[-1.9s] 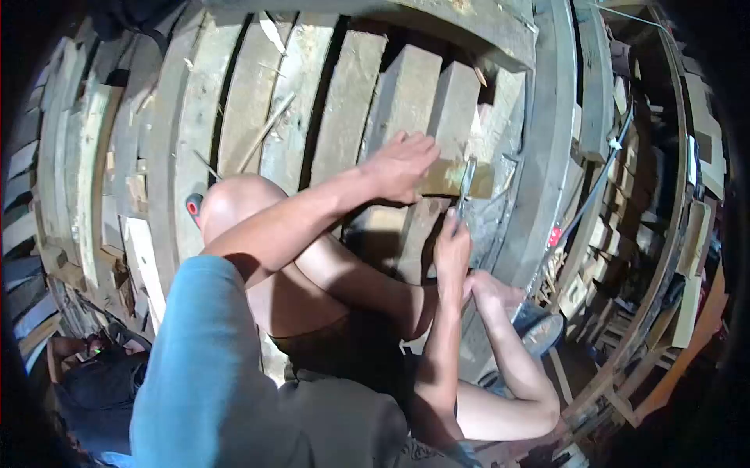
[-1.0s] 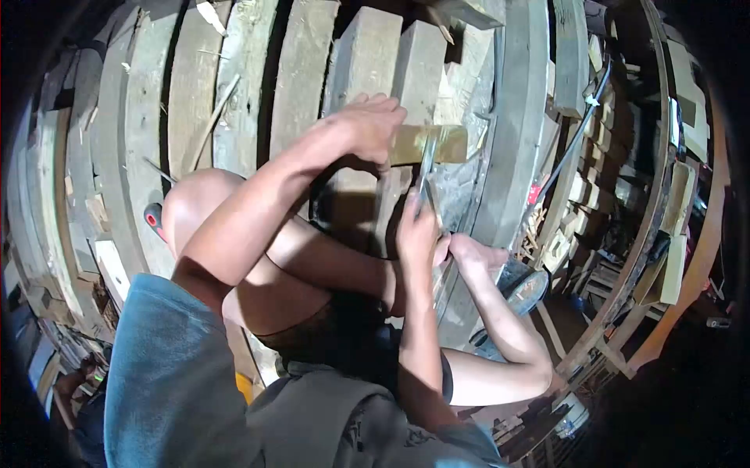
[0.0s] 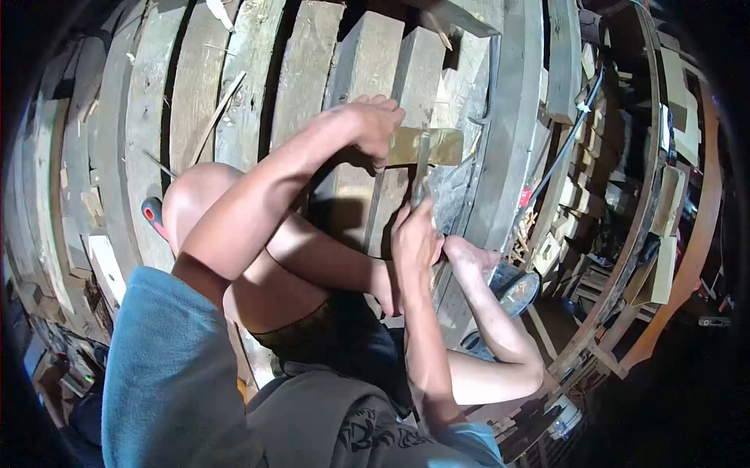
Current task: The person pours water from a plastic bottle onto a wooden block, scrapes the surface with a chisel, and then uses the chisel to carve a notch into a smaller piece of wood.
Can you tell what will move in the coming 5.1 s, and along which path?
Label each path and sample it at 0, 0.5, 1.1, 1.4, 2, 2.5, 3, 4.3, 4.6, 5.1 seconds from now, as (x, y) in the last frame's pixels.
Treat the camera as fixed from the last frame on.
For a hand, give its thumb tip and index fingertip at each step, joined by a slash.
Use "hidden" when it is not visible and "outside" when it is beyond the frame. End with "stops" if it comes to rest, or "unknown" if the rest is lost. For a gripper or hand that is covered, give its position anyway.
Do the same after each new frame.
chisel with dark handle: (420, 185) (427, 217) (420, 192) (434, 168) (441, 167) (443, 188) (451, 182) (424, 182) (422, 187) (435, 181)
left hand: (376, 166)/(390, 121) (376, 169)/(390, 120) (376, 168)/(390, 121) (379, 167)/(390, 121) (382, 168)/(394, 121) (378, 162)/(393, 126) (380, 159)/(394, 126) (381, 162)/(392, 124) (382, 161)/(393, 123) (393, 153)/(406, 115)
right hand: (410, 205)/(425, 203) (415, 228)/(407, 212) (422, 197)/(404, 195) (428, 182)/(423, 191) (433, 179)/(424, 189) (434, 197)/(440, 201) (434, 196)/(433, 207) (422, 194)/(427, 202) (421, 193)/(427, 198) (424, 185)/(420, 197)

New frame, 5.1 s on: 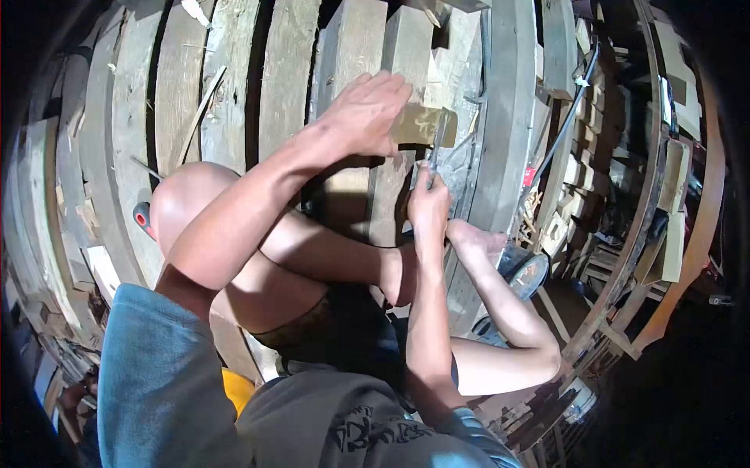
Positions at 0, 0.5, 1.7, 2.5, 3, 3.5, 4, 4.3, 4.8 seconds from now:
brown sharpening stone block: (411, 123) (426, 121) (372, 107) (373, 101) (386, 108) (380, 106) (387, 110) (385, 111) (378, 112)
chisel with dark handle: (432, 163) (432, 179) (410, 171) (405, 176) (407, 170) (411, 167) (402, 169) (408, 176) (405, 171)
left hand: (385, 135)/(396, 94) (410, 139)/(429, 93) (370, 125)/(371, 97) (371, 123)/(367, 83) (395, 124)/(383, 102) (371, 121)/(383, 92) (367, 125)/(392, 91) (372, 131)/(391, 93) (383, 139)/(394, 97)
right hand: (421, 167)/(418, 180) (419, 185)/(421, 183) (419, 182)/(396, 186) (412, 176)/(390, 179) (421, 179)/(386, 193) (422, 181)/(396, 188) (409, 176)/(387, 179) (415, 178)/(393, 183) (410, 182)/(390, 187)

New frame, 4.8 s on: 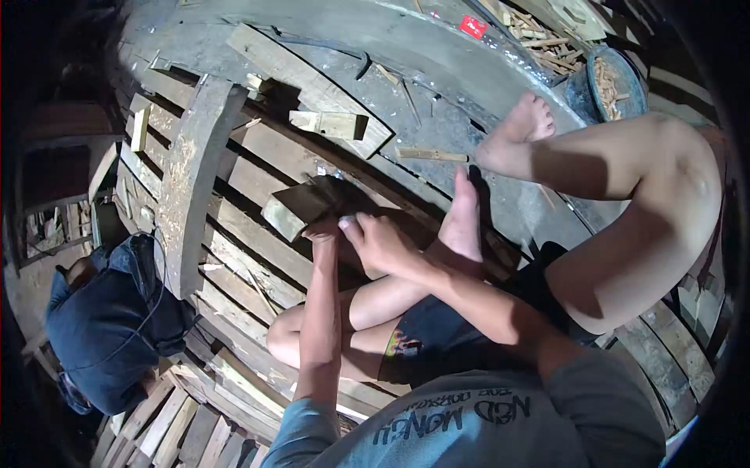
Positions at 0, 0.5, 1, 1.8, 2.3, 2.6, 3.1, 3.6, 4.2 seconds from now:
brown sharpening stone block: (301, 206) (304, 202) (310, 195) (307, 204) (305, 201) (308, 201) (308, 197) (304, 201) (288, 191)
chisel with dark handle: (341, 215) (335, 215) (360, 212) (354, 217) (339, 217) (336, 220) (365, 217) (363, 216) (353, 214)
left hand: (311, 220)/(308, 174) (315, 221)/(310, 175) (313, 219)/(305, 174) (317, 221)/(306, 176) (323, 219)/(311, 175) (325, 220)/(312, 176) (321, 218)/(307, 173) (306, 214)/(294, 190) (266, 210)/(273, 183)
right hand: (344, 222)/(357, 227) (345, 220)/(358, 227) (356, 220)/(367, 228) (349, 227)/(366, 232) (352, 231)/(367, 232) (351, 234)/(367, 233) (361, 233)/(373, 231) (366, 239)/(375, 234) (368, 251)/(370, 252)

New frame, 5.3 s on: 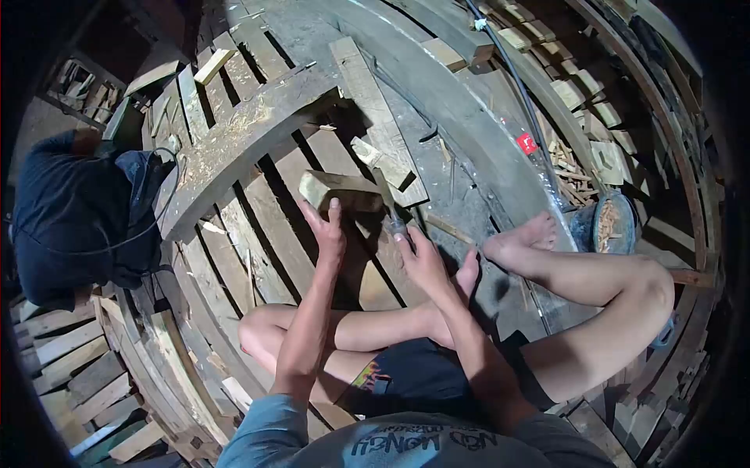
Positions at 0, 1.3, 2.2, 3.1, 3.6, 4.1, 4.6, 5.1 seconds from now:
brown sharpening stone block: (340, 192) (335, 222) stops
chisel with dark handle: (395, 218) (396, 253) (392, 242) (383, 219) (387, 229) (393, 247) (389, 233) (379, 215)
left hand: (332, 200)/(300, 187) (326, 246)/(298, 219) stops
right hand: (399, 235)/(398, 233) (393, 260)/(405, 257) (390, 248)/(398, 251) (387, 242)/(398, 239) (388, 244)/(398, 244) (388, 251)/(399, 255) (387, 245)/(401, 248) (384, 245)/(392, 238)

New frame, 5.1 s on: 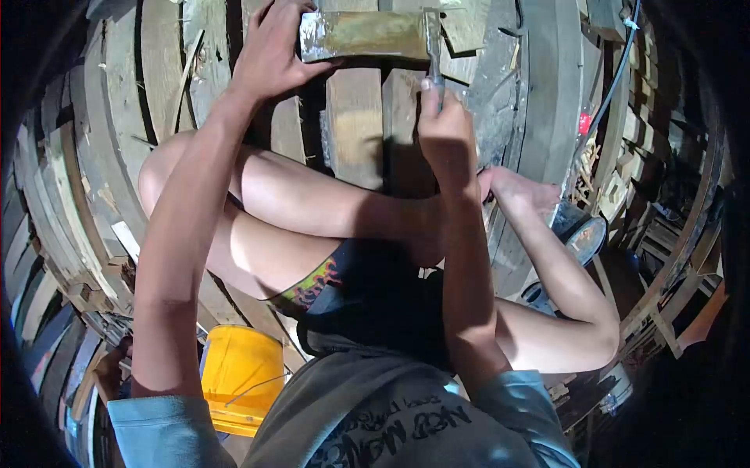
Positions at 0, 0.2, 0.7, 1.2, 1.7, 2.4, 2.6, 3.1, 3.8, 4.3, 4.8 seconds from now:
chisel with dark handle: (435, 70) (420, 129) (426, 91) (400, 94) (432, 62) (423, 119) (422, 92) (417, 72) (412, 118) (407, 107) (413, 75)
right hand: (419, 110)/(429, 105) (414, 145)/(425, 142) (419, 116)/(425, 117) (391, 111)/(406, 112) (421, 91)/(428, 104) (414, 123)/(428, 120) (408, 113)/(425, 110) (405, 101)/(418, 107) (401, 124)/(412, 125) (399, 118)/(410, 129) (403, 101)/(414, 111)

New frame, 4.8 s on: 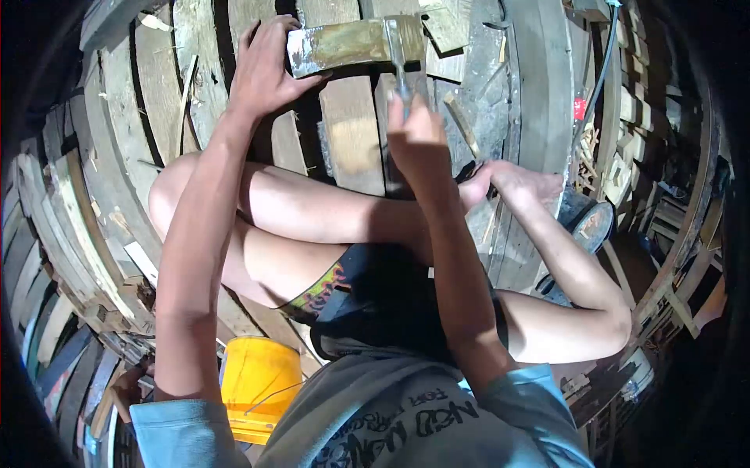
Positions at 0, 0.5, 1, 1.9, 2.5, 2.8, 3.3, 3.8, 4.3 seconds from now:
chisel with dark handle: (401, 80) (404, 84) (405, 102) (401, 85) (399, 73) (402, 75) (405, 97) (408, 117) (403, 93)
right hand: (393, 106)/(406, 114) (395, 118)/(409, 123) (395, 118)/(407, 127) (390, 113)/(405, 124) (391, 107)/(405, 118) (393, 107)/(408, 118) (392, 116)/(404, 121) (398, 125)/(410, 132) (393, 113)/(407, 119)

